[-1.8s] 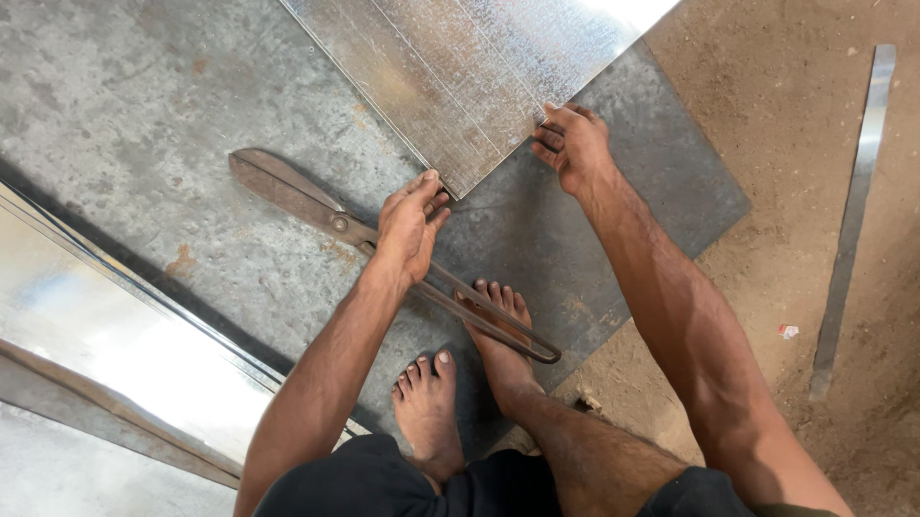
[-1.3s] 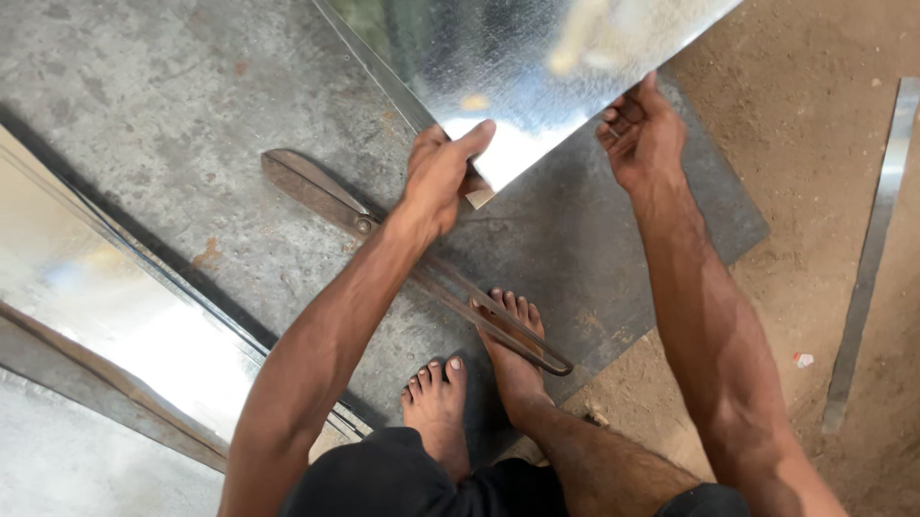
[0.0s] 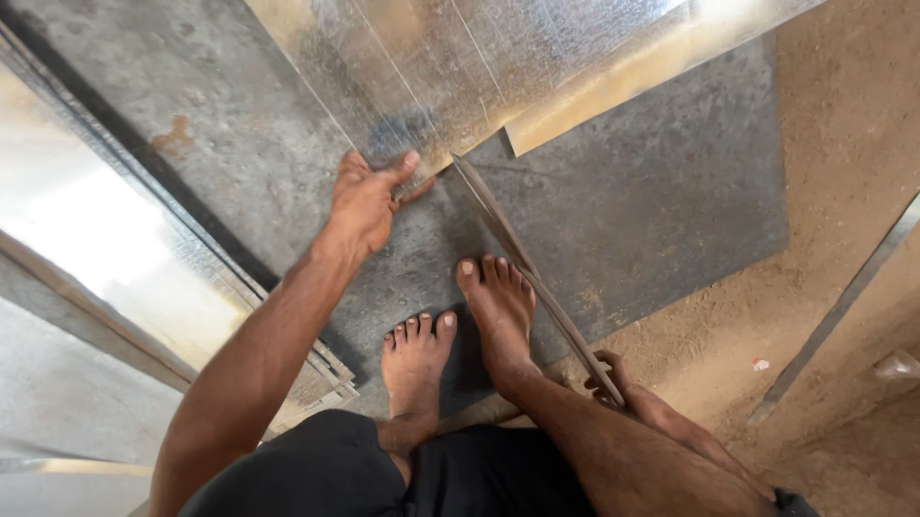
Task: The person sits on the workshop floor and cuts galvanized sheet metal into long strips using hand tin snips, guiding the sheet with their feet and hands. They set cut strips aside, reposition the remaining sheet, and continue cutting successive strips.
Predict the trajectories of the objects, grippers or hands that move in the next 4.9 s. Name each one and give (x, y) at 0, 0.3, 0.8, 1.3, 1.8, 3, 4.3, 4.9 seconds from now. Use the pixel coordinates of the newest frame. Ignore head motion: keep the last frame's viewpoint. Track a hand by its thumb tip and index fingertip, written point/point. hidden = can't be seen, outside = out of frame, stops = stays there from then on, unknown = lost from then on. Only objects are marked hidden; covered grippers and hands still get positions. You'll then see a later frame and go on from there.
large rusty tin snips: (532, 276) (513, 232) (509, 216) (515, 232) (497, 189) (438, 108) (403, 91) (351, 46)
galvanized sheet with scribed lines: (446, 50) (453, 57) (465, 51) (487, 34) (507, 9) outside outside outside
long galvanized metal strip: hidden hidden hidden hidden (333, 46) (311, 31) (273, 23) (241, 13)
left hand: (417, 154)/(403, 140) (428, 165)/(422, 142) (424, 153)/(424, 138) (420, 141)/(415, 129) (445, 179)/(441, 166) (422, 152)/(425, 140) (419, 182)/(427, 179) (430, 201)/(442, 195)
right hand: (474, 287)/(478, 281) (473, 258)/(480, 258) (469, 261)/(476, 255) (580, 353)/(593, 365) (564, 316)/(571, 315) (564, 275)/(559, 248) (536, 258)/(538, 242) (492, 218)/(502, 205)

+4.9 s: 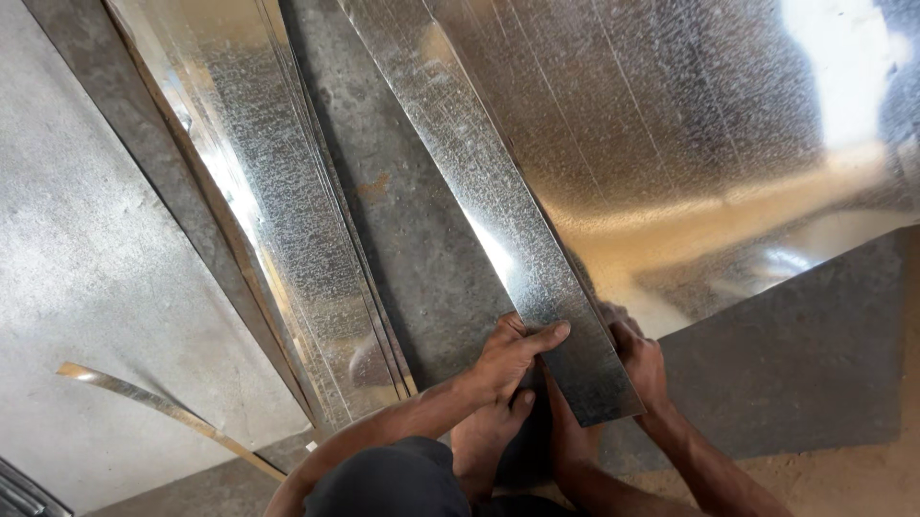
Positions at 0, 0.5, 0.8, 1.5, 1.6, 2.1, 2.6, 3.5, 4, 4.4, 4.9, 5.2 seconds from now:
large rusty tin snips: (526, 187) (502, 145) (496, 138) (489, 198) (491, 214) (504, 300) (504, 300) (630, 422) (618, 374) (616, 374) (615, 372) (603, 341)
galvanized sheet with scribed lines: (704, 122) (704, 103) (691, 116) (679, 156) (679, 156) (679, 156) (658, 204) (608, 188) (608, 209) (609, 201) (616, 193) (644, 199)
long galvanized metal strip: (474, 165) (471, 170) (470, 184) (395, 205) (325, 204) (297, 230) stops
left hand: (562, 328)/(572, 325) (571, 356)/(580, 345) (569, 360)/(577, 353) (457, 354)/(440, 345) (381, 364)/(374, 341) (353, 444)/(308, 408) (587, 373)/(588, 365) (555, 259)/(538, 240) (567, 284)/(569, 267) (563, 279)/(565, 267) (557, 272)/(551, 259) (564, 311)/(558, 296)
right hand: (597, 346)/(606, 336) (571, 309)/(567, 271) (573, 302)/(580, 278) (544, 332)/(568, 319) (550, 383)/(581, 380) (719, 383)/(710, 377) (691, 397)/(670, 398) (564, 404)/(562, 394) (570, 392)/(573, 390) (568, 390)/(572, 388) (568, 402)/(565, 391) (562, 400)/(561, 385)

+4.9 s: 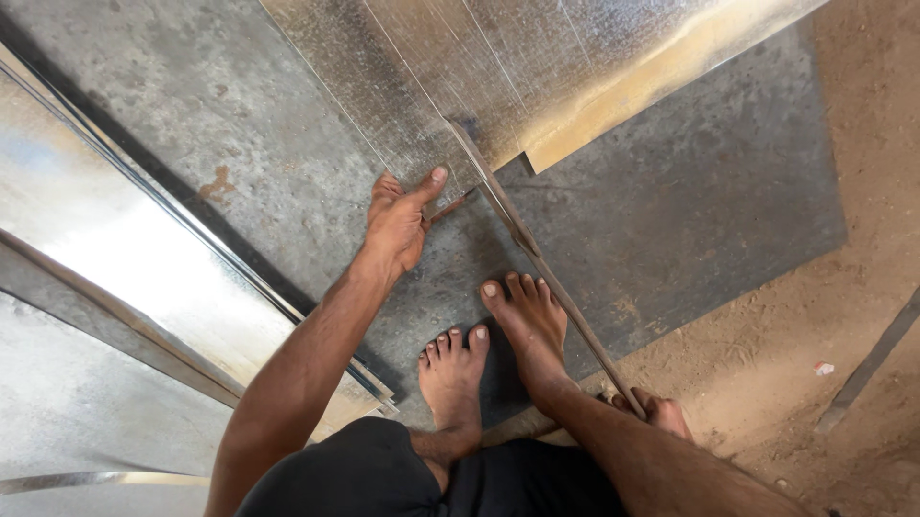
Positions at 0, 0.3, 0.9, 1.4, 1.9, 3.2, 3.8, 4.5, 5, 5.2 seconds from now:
large rusty tin snips: (535, 256) (513, 228) (504, 203) (490, 173) (482, 173) (429, 119) (369, 54) (365, 59) (348, 85) (362, 159)
galvanized sheet with scribed lines: (474, 57) (501, 52) (528, 38) (536, 9) (527, 9) outside outside outside (546, 77) (546, 77)
long galvanized metal strip: hidden (361, 91) (356, 94) (354, 87) (343, 89) (328, 109) (296, 102) (344, 190) (224, 290) (198, 316)
left hand: (440, 173)/(432, 160) (462, 211)/(454, 198) (492, 248)/(493, 239) (454, 190)/(455, 183) (455, 205)/(458, 194) (484, 255)/(492, 257) (499, 263)/(509, 256) (508, 309)/(515, 296) (335, 357)/(328, 339) (299, 408)/(265, 391)
right hand: (501, 303)/(495, 294) (494, 304)/(488, 288) (611, 358)/(607, 341) (600, 334)/(610, 306) (588, 319)/(601, 330) (547, 264)/(557, 254) (500, 228)/(506, 204) (471, 191)/(477, 179) (469, 247)/(501, 235) (492, 336)/(525, 306)

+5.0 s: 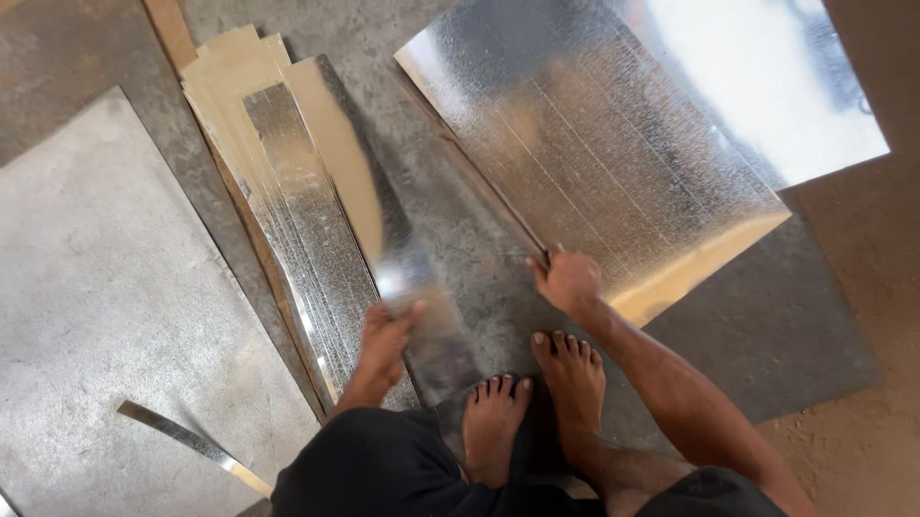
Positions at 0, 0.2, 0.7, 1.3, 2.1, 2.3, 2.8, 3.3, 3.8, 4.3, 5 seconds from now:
large rusty tin snips: (471, 168) (468, 207) (458, 237) (458, 237) (497, 253) (563, 295) (607, 319) (596, 303) (597, 299) (598, 297) (594, 304)
galvanized sheet with scribed lines: (589, 136) (589, 136) (589, 136) (568, 109) (516, 65) (499, 71) (534, 130) (546, 163) (552, 174) (563, 162) (556, 167)
long galvanized metal strip: (381, 223) (351, 248) (354, 231) stops
left hand: (417, 306)/(413, 302) (369, 360)/(348, 345) (374, 401)/(335, 381) (533, 283)/(546, 277) (486, 206)/(488, 194) (486, 205)/(483, 195) (520, 200)/(505, 201) (539, 229)/(522, 234) (541, 229)/(526, 231) (540, 226)/(538, 223) (536, 229)/(533, 226)
right hand: (528, 262)/(553, 264) (533, 335)/(563, 319) (694, 270)/(714, 268) (697, 245)/(685, 247) (571, 325)/(589, 311) (619, 392)/(618, 384) (554, 310)/(555, 301) (658, 419)/(649, 406) (655, 408)/(649, 393) (658, 399)/(663, 388) (656, 411)/(673, 426)

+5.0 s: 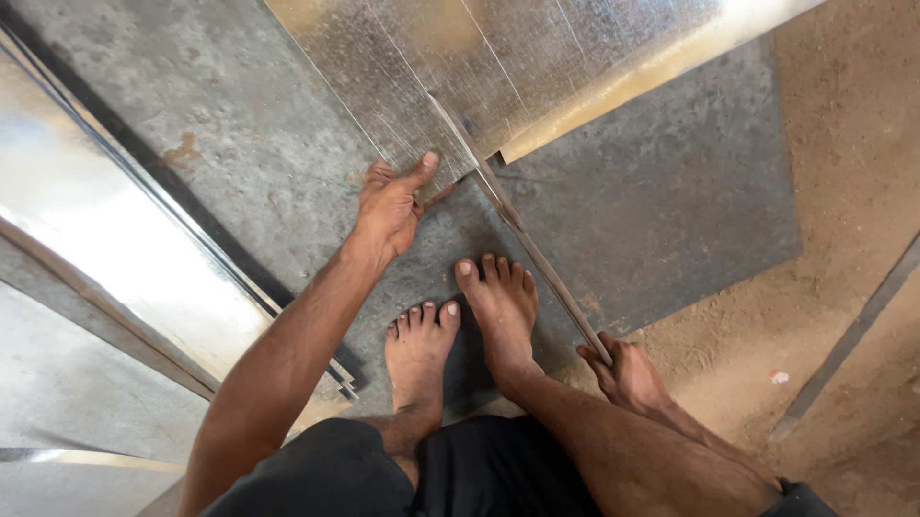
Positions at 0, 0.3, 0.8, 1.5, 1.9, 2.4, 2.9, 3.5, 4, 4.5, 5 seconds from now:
large rusty tin snips: (516, 224) (508, 231) (508, 229) (515, 226) (504, 208) (500, 208) (488, 200) (468, 170) (458, 150) (444, 137) (398, 79)
galvanized sheet with scribed lines: (446, 50) (439, 95) (438, 99) (468, 87) (506, 61) (507, 52) (521, 62) (517, 55) (518, 41) (509, 31) outside
long galvanized metal strip: hidden hidden hidden hidden (374, 100) (358, 81) (367, 97) (359, 95) (360, 88) (356, 98) (341, 97)
left hand: (429, 158)/(425, 149) (425, 169)/(418, 165) (423, 161)/(419, 158) (428, 156)/(423, 154) (444, 182)/(445, 174) (425, 168)/(421, 158) (421, 185)/(425, 173) (441, 205)/(444, 198) (438, 209)/(430, 223) (456, 221)/(460, 225) (453, 227)/(436, 253)
right hand: (582, 351)/(598, 359) (579, 356)/(601, 370) (577, 350)/(598, 366) (576, 345)/(586, 350) (574, 355)/(579, 313) (576, 350)/(593, 362) (560, 341)/(569, 340) (557, 336)/(561, 292) (561, 310)/(568, 303) (551, 289)/(552, 289) (507, 258)/(515, 231)

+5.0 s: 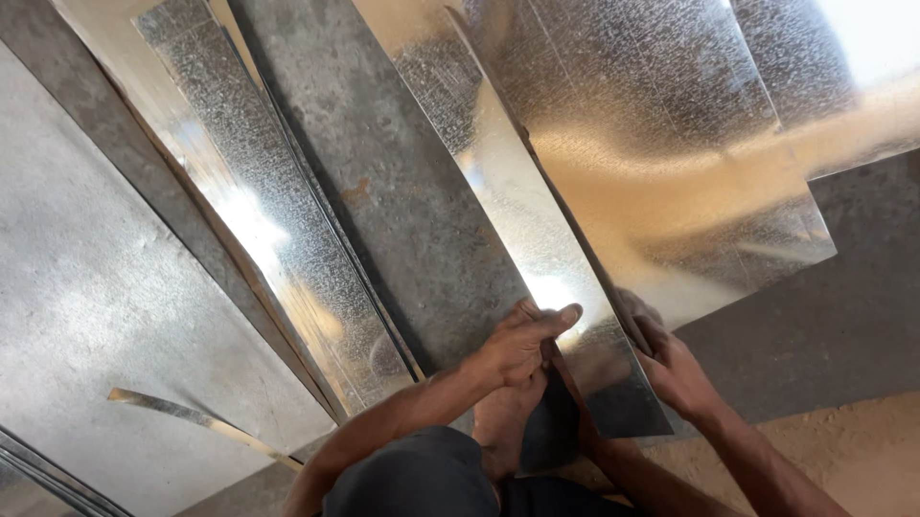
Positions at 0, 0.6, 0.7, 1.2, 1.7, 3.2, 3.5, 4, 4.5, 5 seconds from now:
large rusty tin snips: (543, 172) (511, 124) (510, 120) (499, 108) (503, 167) (504, 236) (504, 236) (504, 236) (542, 275) (655, 364)
galvanized sheet with scribed lines: (632, 108) (627, 65) (623, 63) (622, 80) (613, 95) (604, 124) (603, 118) (520, 143) (555, 133) (553, 132)
long galvanized metal strip: (510, 194) (497, 175) (499, 175) (501, 205) (357, 195) (339, 283) stops
left hand: (574, 308)/(555, 328) (576, 315)/(571, 328) (582, 309)/(574, 327) (584, 334)/(589, 333) (428, 321)/(427, 310) (607, 335)/(595, 310) (620, 330)/(602, 302) (545, 326)/(554, 308) (529, 231)/(539, 229) (538, 219)/(514, 214)
right hand: (616, 343)/(624, 316) (599, 276)/(607, 250) (590, 276)/(595, 250) (584, 250)/(587, 236) (574, 321)/(605, 321) (849, 231)/(819, 235) (779, 237)/(839, 208) (875, 211)/(858, 207) (614, 367)/(635, 348) (584, 352)/(582, 339)

